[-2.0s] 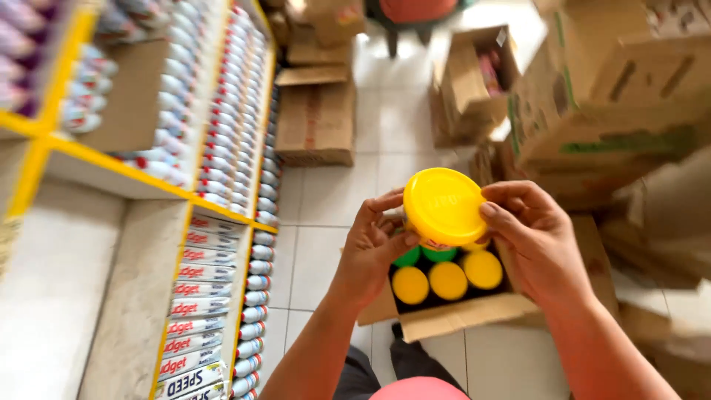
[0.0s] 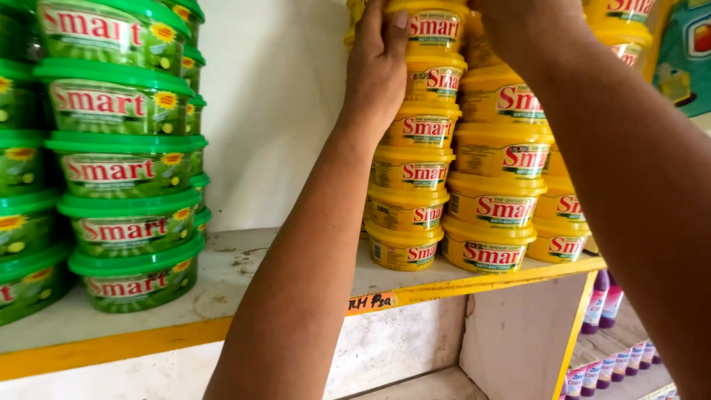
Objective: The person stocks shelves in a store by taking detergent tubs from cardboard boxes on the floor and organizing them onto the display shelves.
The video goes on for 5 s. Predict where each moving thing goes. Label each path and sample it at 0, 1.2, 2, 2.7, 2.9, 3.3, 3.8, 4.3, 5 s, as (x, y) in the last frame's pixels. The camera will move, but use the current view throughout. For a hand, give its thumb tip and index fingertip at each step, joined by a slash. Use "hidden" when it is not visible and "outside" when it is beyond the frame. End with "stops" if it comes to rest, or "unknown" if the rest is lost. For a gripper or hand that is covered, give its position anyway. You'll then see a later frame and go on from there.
left hand: (404, 11)/outside (425, 24)/outside outside outside outside outside outside outside unknown

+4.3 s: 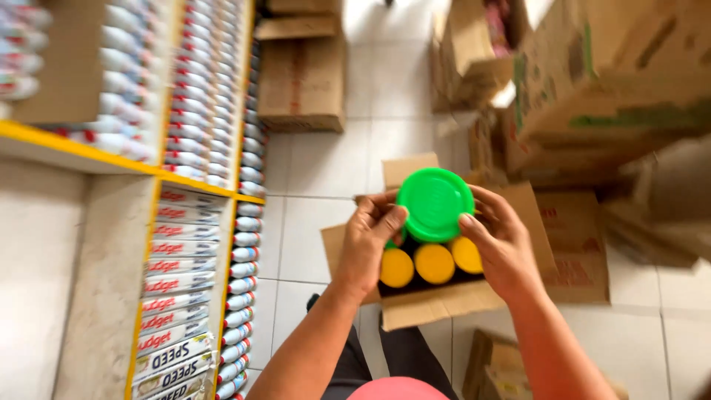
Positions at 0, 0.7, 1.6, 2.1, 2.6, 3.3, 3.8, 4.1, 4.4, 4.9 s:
right hand: (463, 216)/(466, 187) outside unknown

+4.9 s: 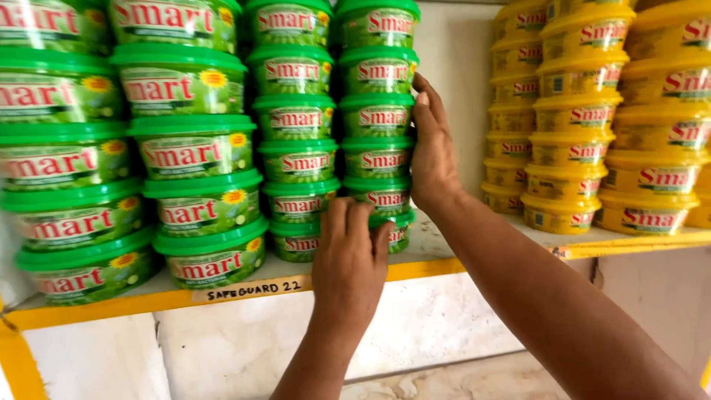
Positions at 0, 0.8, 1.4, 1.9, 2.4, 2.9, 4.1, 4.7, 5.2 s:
green Smart detergent tub: hidden hidden outside outside outside hidden (639, 301) outside outside
left hand: (393, 230)/(370, 212) (510, 397)/(498, 361) outside outside outside outside (565, 372)/(508, 319) outside outside
right hand: (423, 97)/(412, 75) (585, 385)/(553, 331) outside outside outside unknown

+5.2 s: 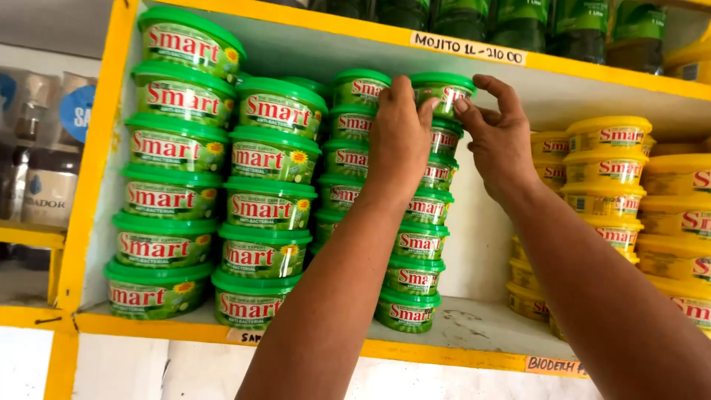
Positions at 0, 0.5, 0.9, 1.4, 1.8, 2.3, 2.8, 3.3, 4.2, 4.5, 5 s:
green Smart detergent tub: (442, 96) (436, 100) (436, 114) stops
left hand: (435, 101)/(412, 94) (422, 134)/(417, 107) (419, 145)/(420, 102) (427, 273)/(427, 243) outside outside unknown
right hand: (458, 104)/(475, 81) (446, 110)/(470, 88) (458, 121)/(472, 90) (504, 231)/(508, 193) outside outside unknown

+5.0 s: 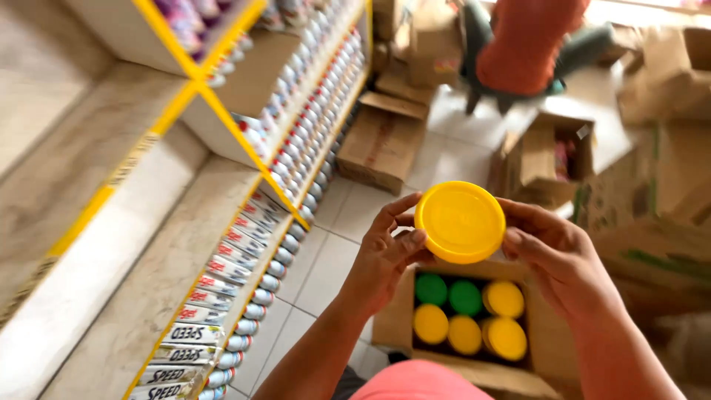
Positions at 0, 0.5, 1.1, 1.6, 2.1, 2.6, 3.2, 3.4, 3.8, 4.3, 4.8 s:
yellow Smart detergent tub: (460, 222) (232, 173) hidden hidden outside outside hidden hidden hidden hidden hidden
yellow Smart detergent tub: (431, 324) (431, 324) (431, 324) (431, 324) (431, 324) (431, 324) (431, 324) (431, 324) (431, 324) (431, 324) (404, 305)
left hand: (420, 235)/(418, 198) (169, 252)/(143, 139) unknown
right hand: (508, 234)/(495, 206) (325, 194)/(327, 116) unknown

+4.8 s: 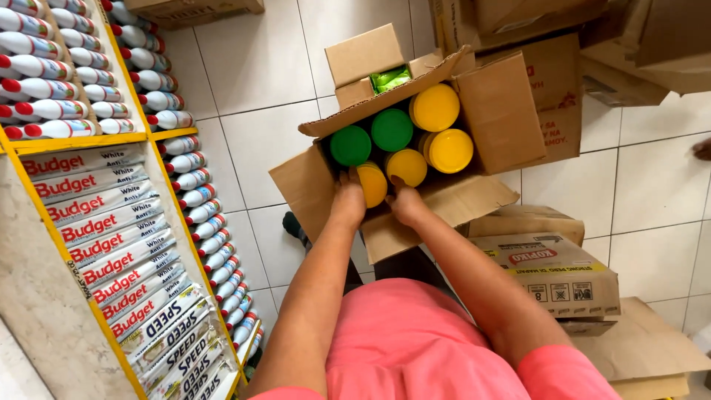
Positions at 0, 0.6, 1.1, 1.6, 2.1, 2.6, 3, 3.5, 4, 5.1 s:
yellow Smart detergent tub: (369, 184) (384, 166) (272, 135) hidden hidden hidden hidden hidden hidden hidden
left hand: (356, 189)/(353, 165) (361, 164)/(359, 152) (163, 197)/(180, 148) unknown
right hand: (388, 197)/(391, 173) (404, 175)/(406, 147) (344, 218)/(330, 55) unknown

